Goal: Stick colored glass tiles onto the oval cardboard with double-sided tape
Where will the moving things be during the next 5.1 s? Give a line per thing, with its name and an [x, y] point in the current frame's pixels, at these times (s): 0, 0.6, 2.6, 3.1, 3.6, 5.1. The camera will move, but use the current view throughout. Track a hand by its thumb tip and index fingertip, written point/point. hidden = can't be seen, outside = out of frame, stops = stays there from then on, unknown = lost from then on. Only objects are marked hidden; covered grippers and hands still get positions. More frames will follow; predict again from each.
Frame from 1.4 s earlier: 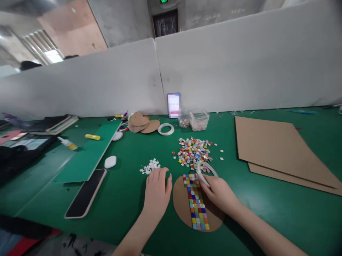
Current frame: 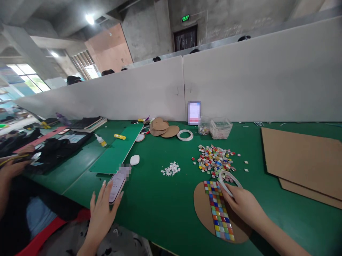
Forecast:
white double-sided tape roll: [231, 185] [230, 185] [230, 184] [229, 184] [229, 184] [235, 168]
left hand: [118, 196]/[112, 183] [121, 185]/[113, 183] unknown
right hand: [220, 187]/[221, 196] [220, 187]/[221, 196] [220, 186]/[221, 195] [221, 187]/[223, 196] [221, 186]/[223, 196] [228, 160]/[226, 171]

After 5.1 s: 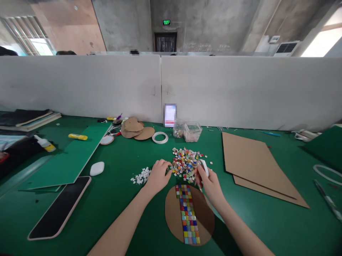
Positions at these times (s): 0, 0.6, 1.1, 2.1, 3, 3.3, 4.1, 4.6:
white double-sided tape roll: [204, 171] [198, 173] [197, 173] [200, 171] [201, 171] [201, 171] [202, 171] [193, 176]
small glass tile: hidden hidden hidden hidden hidden hidden [175, 166] [185, 175]
left hand: [171, 168]/[172, 167] [173, 175]/[174, 171] [175, 171]/[175, 170] [169, 169]/[169, 165] [167, 172]/[172, 164] [169, 172]/[172, 163] [174, 167]/[178, 165] [184, 178]/[186, 173]
right hand: [198, 164]/[196, 175] [192, 169]/[191, 180] [192, 169]/[191, 181] [195, 168]/[194, 178] [196, 168]/[194, 179] [196, 168]/[194, 179] [198, 167]/[195, 178] [187, 175]/[186, 184]

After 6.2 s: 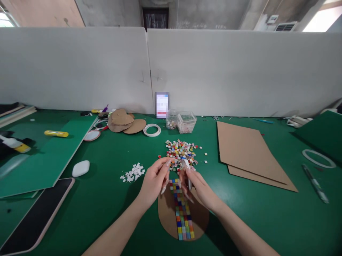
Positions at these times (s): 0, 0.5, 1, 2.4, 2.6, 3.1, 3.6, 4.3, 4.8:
white double-sided tape roll: [187, 174] [188, 170] [187, 170] [179, 173] [178, 171] [179, 173] stops
small glass tile: [169, 164] [173, 167] [169, 164] [177, 166] [172, 162] [168, 164] [166, 164] [168, 167] [170, 168]
left hand: [170, 163]/[174, 161] [173, 166]/[173, 166] [170, 163]/[173, 167] [172, 171]/[180, 163] [169, 167]/[174, 157] [166, 159]/[170, 162] [165, 159]/[170, 164] [168, 161]/[178, 167] [170, 164]/[179, 169]
right hand: [186, 167]/[182, 184] [184, 167]/[187, 187] [183, 168]/[184, 186] [182, 169]/[177, 178] [183, 169]/[178, 179] [184, 171]/[180, 182] [182, 172]/[179, 184] [182, 174]/[184, 188] [181, 175]/[186, 189]

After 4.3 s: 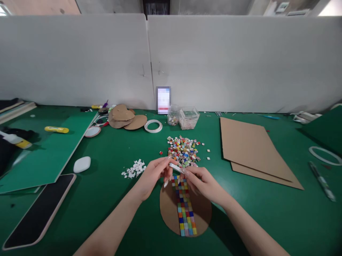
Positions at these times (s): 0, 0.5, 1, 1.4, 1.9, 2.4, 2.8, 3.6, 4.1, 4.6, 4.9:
white double-sided tape roll: [179, 171] [179, 172] [180, 172] [179, 172] [179, 172] [179, 176] [180, 176] [200, 168] [191, 178] [191, 179] [194, 177]
small glass tile: [170, 164] [172, 165] [173, 166] [172, 165] [173, 166] [174, 170] [171, 164] [163, 159] [181, 182] [182, 180] [181, 176]
left hand: [170, 158]/[180, 164] [172, 161]/[181, 166] [175, 162]/[181, 165] [173, 161]/[178, 166] [175, 161]/[178, 167] [174, 164]/[174, 157] [170, 159]/[168, 153] [165, 159]/[166, 156] [182, 179]/[184, 167] [183, 177]/[178, 162] [177, 179]/[178, 185]
right hand: [184, 171]/[187, 185] [183, 171]/[189, 186] [182, 171]/[188, 186] [182, 171]/[188, 186] [182, 170]/[186, 185] [180, 175]/[179, 187] [179, 174]/[182, 189] [205, 153]/[207, 170] [180, 173]/[185, 191] [181, 174]/[185, 194] [185, 169]/[188, 185]

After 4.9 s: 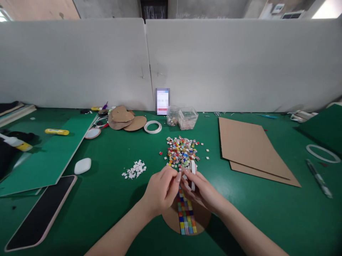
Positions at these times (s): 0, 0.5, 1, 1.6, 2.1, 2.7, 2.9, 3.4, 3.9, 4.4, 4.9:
small glass tile: [181, 175] [185, 178] [184, 178] [183, 179] [184, 179] [186, 181] stops
left hand: [177, 179]/[177, 184] [182, 183]/[182, 187] [181, 181]/[182, 185] [180, 183]/[180, 188] [181, 184]/[178, 190] [182, 190]/[180, 192] [181, 188]/[181, 191] stops
right hand: [184, 168]/[188, 184] [184, 169]/[183, 178] [183, 169]/[184, 180] [183, 171]/[186, 183] [183, 172]/[185, 184] [184, 172]/[184, 181] [184, 171]/[187, 183] [183, 172]/[186, 184] [183, 173]/[180, 179] [183, 173]/[181, 178] [182, 173]/[184, 183]

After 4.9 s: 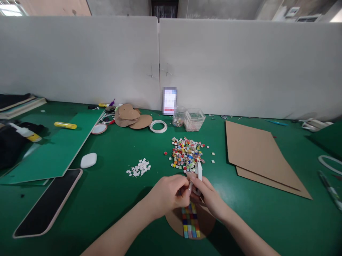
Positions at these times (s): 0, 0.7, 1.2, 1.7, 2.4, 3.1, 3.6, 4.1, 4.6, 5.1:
white double-sided tape roll: [200, 177] [199, 177] [200, 177] [199, 177] [201, 175] [202, 175] [201, 177] [206, 172] [211, 174] [210, 182]
small glass tile: [191, 183] [191, 184] [191, 183] [190, 183] [190, 182] [190, 179] [193, 180] [190, 174] [191, 175] [188, 176]
white scrap of tape backing: hidden hidden hidden hidden hidden [187, 177] [148, 160] [142, 161] [154, 172] [154, 172]
left hand: [185, 189]/[185, 195] [185, 190]/[185, 194] [184, 190]/[183, 194] [185, 191]/[183, 194] [185, 187]/[185, 191] [181, 184]/[182, 188] [149, 162]/[148, 169] [141, 161]/[144, 164] [181, 169]/[177, 181] [186, 175]/[184, 187]

